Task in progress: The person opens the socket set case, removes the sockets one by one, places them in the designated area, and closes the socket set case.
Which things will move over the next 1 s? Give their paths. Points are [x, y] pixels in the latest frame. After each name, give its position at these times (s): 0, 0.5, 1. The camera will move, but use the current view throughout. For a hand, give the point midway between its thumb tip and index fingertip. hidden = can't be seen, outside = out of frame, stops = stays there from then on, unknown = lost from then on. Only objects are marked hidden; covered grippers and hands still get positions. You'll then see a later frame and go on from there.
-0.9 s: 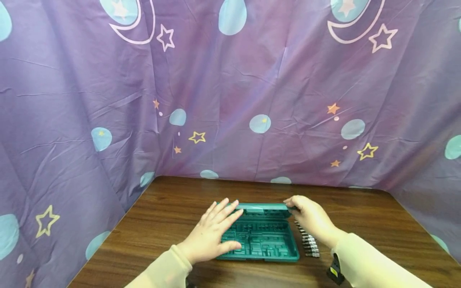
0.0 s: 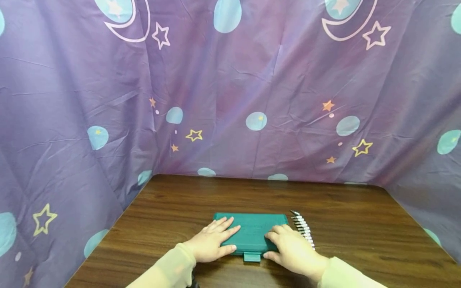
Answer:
right hand: [269, 242] [253, 239] unknown

